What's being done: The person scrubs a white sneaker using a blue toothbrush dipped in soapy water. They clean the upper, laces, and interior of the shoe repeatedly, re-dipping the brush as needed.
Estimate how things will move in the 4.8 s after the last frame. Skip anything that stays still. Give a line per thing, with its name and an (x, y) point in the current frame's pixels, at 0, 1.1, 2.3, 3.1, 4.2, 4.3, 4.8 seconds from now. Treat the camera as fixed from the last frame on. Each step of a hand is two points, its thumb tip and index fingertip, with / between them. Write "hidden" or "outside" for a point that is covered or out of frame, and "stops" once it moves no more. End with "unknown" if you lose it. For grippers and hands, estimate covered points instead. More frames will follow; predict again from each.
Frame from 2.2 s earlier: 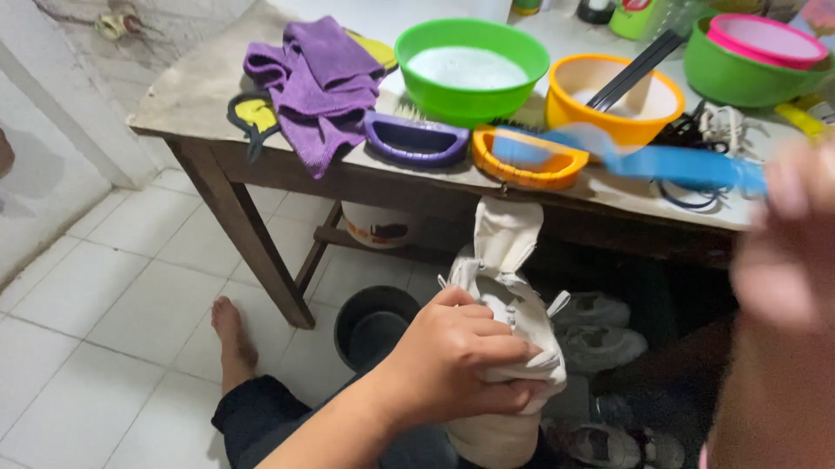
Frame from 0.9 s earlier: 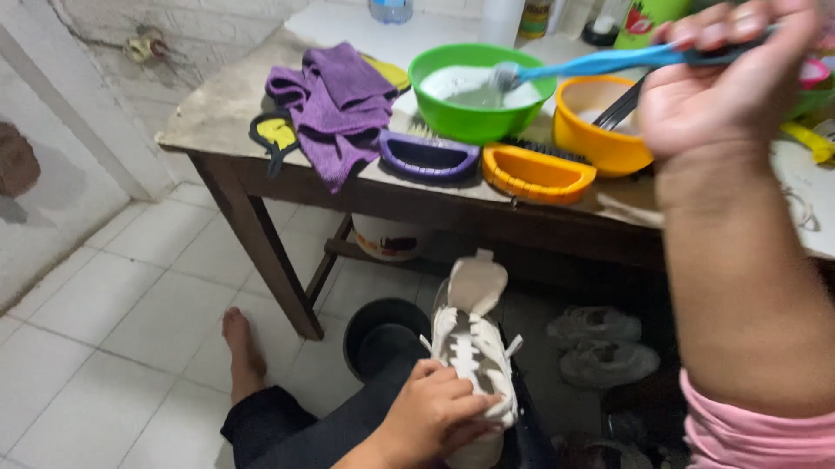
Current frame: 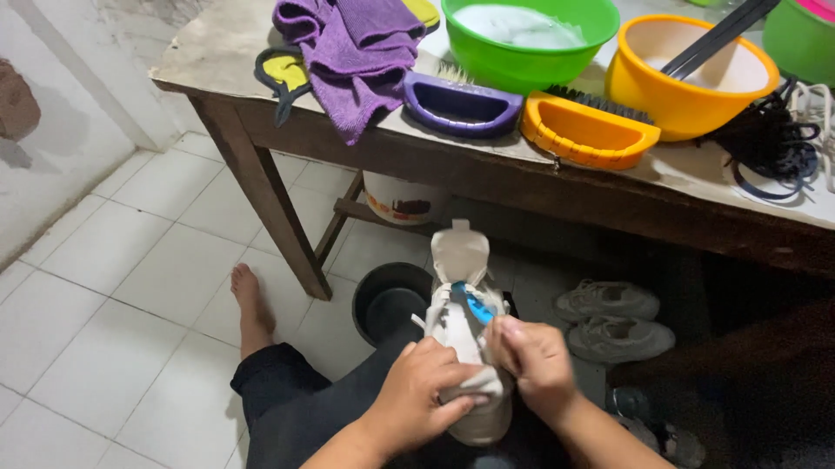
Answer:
white sneaker: (467, 336) (481, 328) (487, 318) stops
blue toothbrush: (488, 319) (507, 326) (534, 356) (527, 349) (526, 340) (519, 321) (523, 337)
left hand: (481, 402)/(486, 380) (497, 400)/(507, 375) (518, 395)/(511, 381) (513, 392)/(515, 366) (518, 384)/(518, 364) (512, 382)/(513, 359) (508, 386)/(514, 360)
right hand: (515, 329)/(524, 378) (554, 329)/(544, 384) (565, 340)/(554, 401) (549, 328)/(532, 383) (562, 340)/(563, 369) (581, 316)/(559, 356) (582, 319)/(558, 358)

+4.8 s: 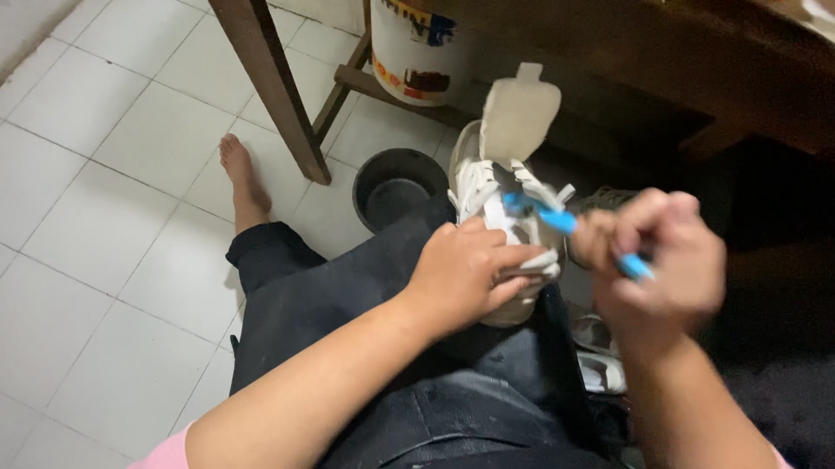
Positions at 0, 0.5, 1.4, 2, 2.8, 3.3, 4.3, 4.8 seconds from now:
white sneaker: (509, 206) (511, 203) (502, 205) (495, 206) (487, 211) (480, 211) (479, 214) (479, 222)
blue toothbrush: (568, 225) (561, 237) (546, 206) (538, 203) (520, 197) (515, 194) (526, 202) (541, 239)
left hand: (526, 281)/(537, 254) (522, 283)/(533, 257) (520, 281)/(529, 254) (517, 279)/(523, 251) (505, 278)/(519, 249) (501, 280)/(511, 251) (482, 251)/(488, 241) (443, 212)/(462, 229)
right hand: (654, 206)/(607, 253) (575, 192)/(557, 249) (588, 223)/(564, 255) (595, 191)/(573, 241) (583, 181)/(560, 243) (601, 186)/(590, 251) (583, 174)/(565, 246) (617, 255)/(594, 313)

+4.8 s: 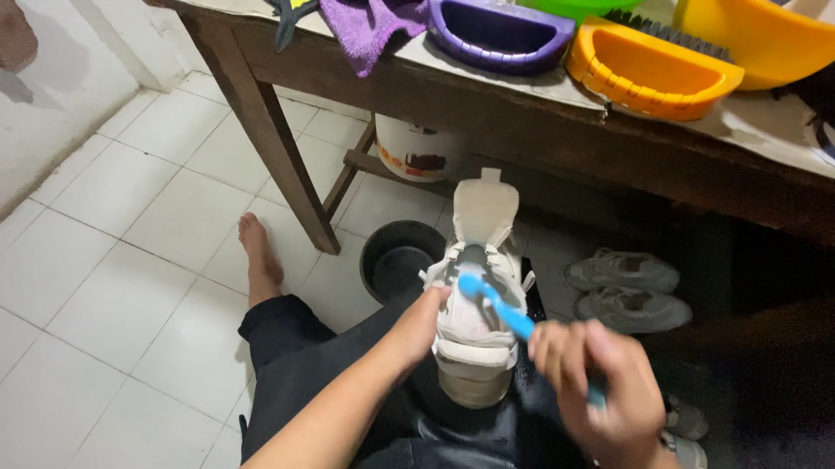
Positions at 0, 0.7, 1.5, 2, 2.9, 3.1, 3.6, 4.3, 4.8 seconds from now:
white sneaker: (478, 300) (496, 310) (486, 316) (484, 313) (487, 309) (488, 305) (488, 306) (482, 302) (495, 317)
blue toothbrush: (524, 327) (520, 355) (539, 369) (542, 332) (538, 320) (536, 310) (540, 335) (523, 298) (645, 358)
left hand: (443, 291)/(462, 306) (457, 304)/(455, 324) (440, 306)/(446, 260) (449, 309)/(443, 282) (450, 304)/(447, 281) (448, 302)/(462, 307) (451, 301)/(458, 292) (446, 300)/(464, 303) (446, 295)/(477, 275)
right hand: (590, 343)/(578, 397) (562, 392)/(560, 432) (595, 429)/(564, 450) (593, 362)/(573, 409) (580, 332)/(571, 370) (589, 331)/(579, 371) (591, 333)/(587, 383) (558, 307)/(558, 342) outside/(792, 409)

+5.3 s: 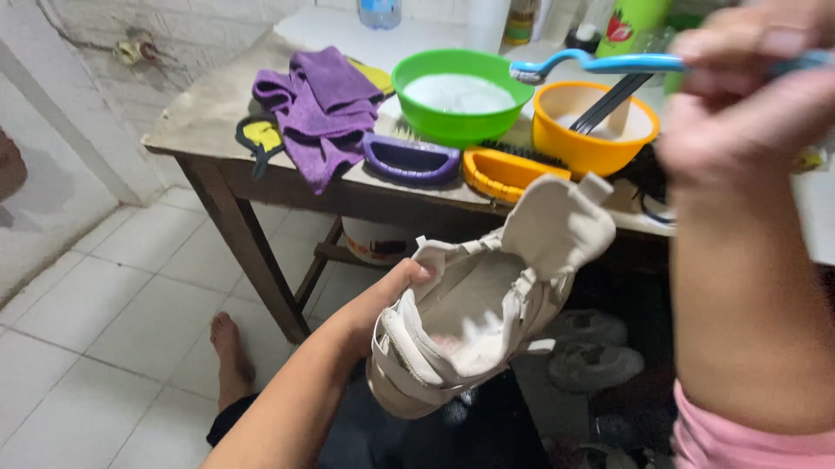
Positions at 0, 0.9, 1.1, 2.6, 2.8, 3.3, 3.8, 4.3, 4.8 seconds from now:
white sneaker: (480, 302) (469, 385) (467, 384) (473, 414) (476, 419) (463, 409) stops
blue toothbrush: (659, 63) (587, 266) (564, 332) (529, 388) (483, 427) (521, 382) (499, 394) (463, 414) (483, 382)
left hand: (417, 301)/(420, 314) (428, 370)/(456, 350) (430, 369)/(450, 371) (433, 397)/(460, 376) (434, 401)/(463, 381) (423, 382)/(446, 377) (420, 385)/(428, 395) (413, 378)/(421, 407) (423, 398)/(424, 388)

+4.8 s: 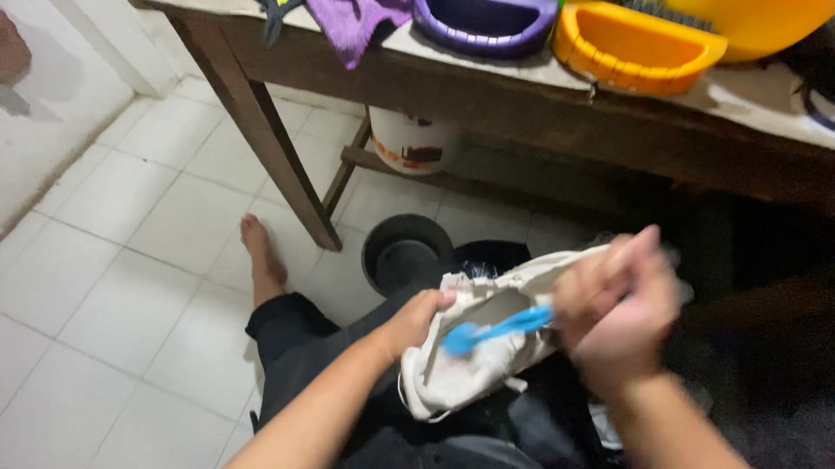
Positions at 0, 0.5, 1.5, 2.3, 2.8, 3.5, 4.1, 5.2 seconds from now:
white sneaker: (496, 332) (488, 341) (491, 344) (506, 342) (512, 349) (524, 339) (516, 334) (521, 343)
blue toothbrush: (538, 318) (532, 345) (555, 320) (513, 353) (595, 328) (540, 350) (569, 330) (536, 355)
left hand: (455, 319)/(456, 310) (444, 304)/(452, 331) (455, 309)/(454, 329) (466, 290)/(443, 306) (480, 296)/(455, 317) (485, 289)/(461, 318) (474, 292)/(465, 315) (472, 292)/(449, 320)
right hand: (608, 256)/(599, 309) (607, 257)/(600, 314) (622, 246)/(619, 295) (603, 278)/(597, 323) (668, 268)/(662, 302) (631, 277)/(629, 319) (640, 253)/(636, 304) (623, 280)/(612, 312)

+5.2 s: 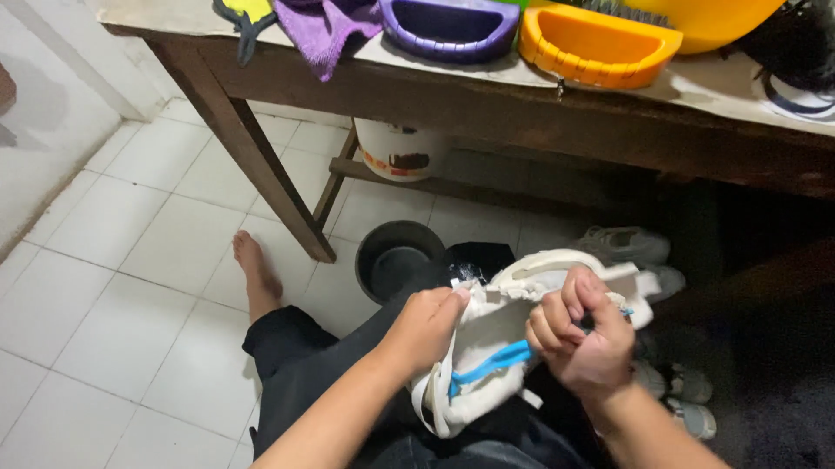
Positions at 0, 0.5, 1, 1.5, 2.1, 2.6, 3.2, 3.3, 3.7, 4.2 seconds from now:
white sneaker: (511, 339) (511, 341) (502, 329) (509, 331) (496, 327) (502, 337) (505, 344) stops
blue toothbrush: (526, 349) (596, 312) (598, 310) (515, 338) (562, 312) (502, 350) (500, 363) (530, 353) (559, 338) (505, 372)
left hand: (461, 291)/(439, 320) (465, 300)/(443, 333) (457, 288)/(435, 314) (454, 289)/(449, 319) (422, 340)/(468, 288) (428, 340)/(477, 297) (424, 346)/(474, 305) (423, 347)/(475, 309) (430, 347)/(472, 316) (421, 347)/(469, 320)
right hand: (605, 269)/(596, 302) (657, 251)/(660, 277) (682, 254)/(655, 301) (591, 269)/(581, 306) (631, 225)/(624, 280) (577, 275)/(573, 325) (578, 294)/(570, 340) (593, 261)/(590, 318) (622, 273)/(608, 323) (547, 313)/(552, 353)

